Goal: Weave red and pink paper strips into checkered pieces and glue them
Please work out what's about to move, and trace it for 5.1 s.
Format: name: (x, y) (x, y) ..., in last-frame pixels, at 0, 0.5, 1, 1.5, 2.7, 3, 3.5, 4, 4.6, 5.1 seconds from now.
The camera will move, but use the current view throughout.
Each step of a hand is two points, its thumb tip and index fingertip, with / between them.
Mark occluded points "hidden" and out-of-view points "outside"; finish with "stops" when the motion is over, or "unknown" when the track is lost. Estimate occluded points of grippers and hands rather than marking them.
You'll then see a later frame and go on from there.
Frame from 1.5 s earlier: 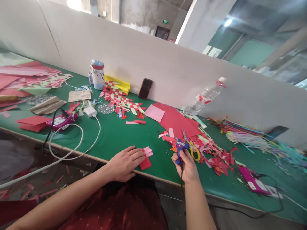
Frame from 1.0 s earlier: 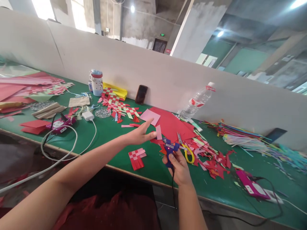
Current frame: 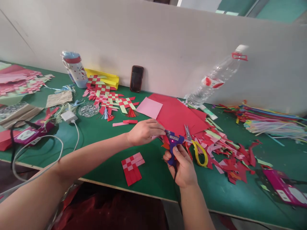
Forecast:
blue hot glue gun: (174, 142) (180, 141) (177, 142) (179, 141) (181, 142) (181, 143) (180, 142) (177, 142) (185, 151) (174, 155)
bunch of red and pink paper scraps: (163, 134) (152, 124) (150, 128) (153, 130) (144, 142) (142, 139) (138, 145) (137, 138) (146, 138) (163, 144)
left hand: (160, 135)/(167, 137) (153, 117)/(152, 119) (156, 124)/(151, 126) (157, 128)/(156, 129) (143, 138)/(145, 140) (141, 131)/(142, 134) (132, 144)/(138, 145) (134, 135)/(136, 138) (150, 137)/(149, 131) (174, 142)/(168, 144)
right hand: (173, 145)/(173, 145) (179, 148)/(176, 144) (175, 148)/(172, 144) (181, 147)/(177, 146) (182, 147)/(181, 147) (182, 146)/(181, 146) (180, 146)/(181, 147) (176, 144)/(175, 143) (184, 157)/(183, 152) (168, 165)/(178, 155)

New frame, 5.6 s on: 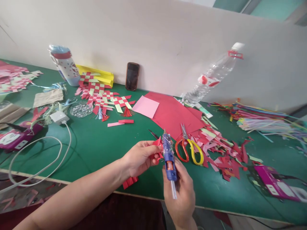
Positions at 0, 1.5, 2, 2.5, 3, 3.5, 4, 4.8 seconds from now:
blue hot glue gun: (169, 158) hidden (162, 170) stops
red and pink woven paper piece: (130, 181) (130, 181) (130, 181) (130, 181) (130, 181) (130, 181) (130, 181) (128, 167)
bunch of red and pink paper scraps: (158, 148) (150, 140) (155, 135) (159, 136) (160, 140) (199, 145) (225, 148) hidden
left hand: (167, 147)/(162, 150) (151, 133)/(158, 135) (154, 130)/(162, 134) (166, 141)/(168, 138) (172, 145)/(170, 144) (162, 151)/(169, 150) (120, 148)/(122, 136) (117, 169)/(127, 168)
right hand: (165, 172)/(171, 160) (154, 142)/(150, 134) (158, 140)/(153, 136) (166, 144)/(159, 137) (162, 152)/(160, 136) (156, 153)/(149, 144) (230, 147)/(226, 147) (199, 163)/(199, 155)

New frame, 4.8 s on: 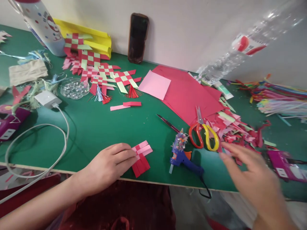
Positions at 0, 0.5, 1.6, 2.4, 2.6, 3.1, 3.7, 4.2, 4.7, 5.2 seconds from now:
blue hot glue gun: (181, 156) (181, 154) (185, 165) (168, 158) (168, 159) (166, 160) stops
left hand: (128, 162)/(140, 159) (133, 159)/(140, 158) (137, 149)/(144, 145) (135, 148)/(138, 154) stops
right hand: (223, 153)/(222, 144) (185, 164)/(185, 149) (183, 175)/(173, 168) (167, 168)/(162, 166) (167, 168)/(160, 160) (166, 168)/(160, 157) (165, 169)/(160, 157) (165, 167)/(161, 158) (165, 167)/(160, 157) (165, 167)/(159, 156)

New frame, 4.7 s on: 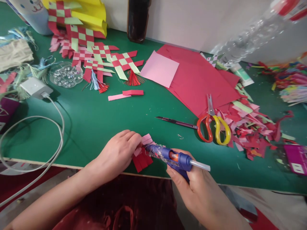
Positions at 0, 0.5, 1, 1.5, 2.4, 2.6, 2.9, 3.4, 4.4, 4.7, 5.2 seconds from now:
blue hot glue gun: (171, 158) (171, 158) (171, 159) (171, 159) (210, 153) (212, 155) (228, 158) (255, 163) (237, 158) (235, 158) (234, 159)
left hand: (137, 143)/(139, 150) (137, 143)/(138, 150) (137, 144)/(138, 151) (137, 143)/(138, 150) (138, 147)/(147, 135) (136, 153)/(152, 143) (138, 159)/(152, 148) (136, 155)/(152, 144) (127, 149)/(144, 143) (134, 164)/(144, 147) (121, 159)/(133, 149)
right hand: (170, 164)/(164, 153) (170, 165)/(164, 152) (170, 165)/(164, 153) (169, 165)/(165, 152) (206, 161)/(197, 163) (207, 161)/(199, 164) (219, 160)/(213, 161) (253, 163)/(240, 162) (233, 158)/(222, 156) (230, 159)/(220, 154) (227, 159)/(219, 153)

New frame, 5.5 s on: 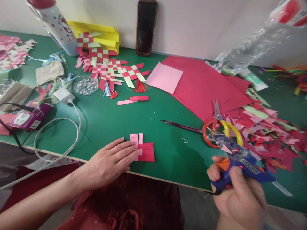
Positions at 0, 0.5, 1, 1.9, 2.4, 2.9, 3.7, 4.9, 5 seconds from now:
blue hot glue gun: (241, 164) (223, 163) (204, 155) (190, 150) (170, 143) (178, 145) (166, 150) (182, 146) (194, 146)
left hand: (129, 165)/(140, 154) (142, 144)/(143, 142) (142, 144)/(142, 146) (142, 144)/(141, 149) (141, 144)/(140, 150) (138, 147)/(138, 152) (138, 147)/(138, 152) (138, 147)/(139, 145) (138, 146)/(139, 143)
right hand: (232, 163)/(223, 159) (220, 166)/(212, 164) (201, 163)/(192, 161) (190, 159)/(180, 156) (172, 149)/(167, 145) (178, 153)/(170, 153) (167, 161)/(166, 166) (186, 156)/(178, 162) (197, 155)/(187, 160)

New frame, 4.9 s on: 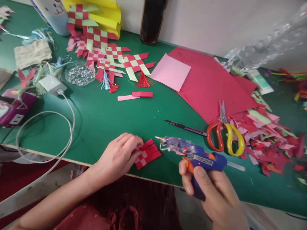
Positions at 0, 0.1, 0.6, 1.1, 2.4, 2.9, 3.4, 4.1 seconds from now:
blue hot glue gun: (197, 158) (211, 159) (243, 167) (205, 155) (200, 154) stops
left hand: (140, 149)/(142, 148) (140, 148)/(142, 145) (139, 144)/(144, 142) (133, 150)/(139, 149) (130, 180)/(144, 156) (125, 182)/(147, 163) (125, 179)/(147, 164) (126, 179)/(148, 166)
right hand: (195, 164)/(184, 168) (207, 164)/(195, 168) (221, 169)/(218, 157) (199, 160)/(213, 140) (153, 154)/(145, 153) (151, 157)/(141, 148) (171, 158)/(157, 147) (174, 161)/(162, 149)

